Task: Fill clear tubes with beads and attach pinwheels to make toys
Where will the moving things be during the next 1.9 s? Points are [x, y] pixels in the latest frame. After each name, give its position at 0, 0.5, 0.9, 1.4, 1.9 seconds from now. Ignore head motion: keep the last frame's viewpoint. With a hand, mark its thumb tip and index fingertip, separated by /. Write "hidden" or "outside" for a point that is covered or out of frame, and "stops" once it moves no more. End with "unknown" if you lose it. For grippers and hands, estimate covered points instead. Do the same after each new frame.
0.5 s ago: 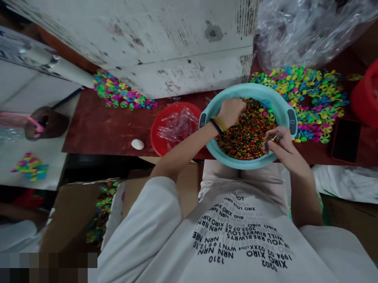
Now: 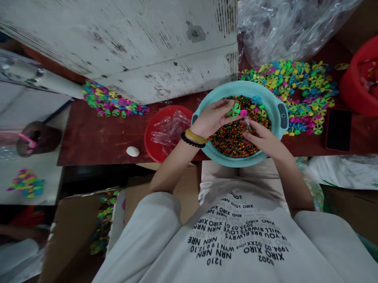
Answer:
clear bead tube: [248, 125] [242, 122] [236, 120] [231, 118] [237, 124]
green pinwheel with pink cap: [238, 111] [220, 108] [208, 105] [214, 110] hidden
left hand: [238, 102]/[237, 104] [224, 105]/[220, 101] [212, 102]/[212, 101] [224, 112]/[223, 110] [226, 126]/[226, 127]
right hand: [242, 134]/[236, 122] [253, 126]/[251, 129] unknown

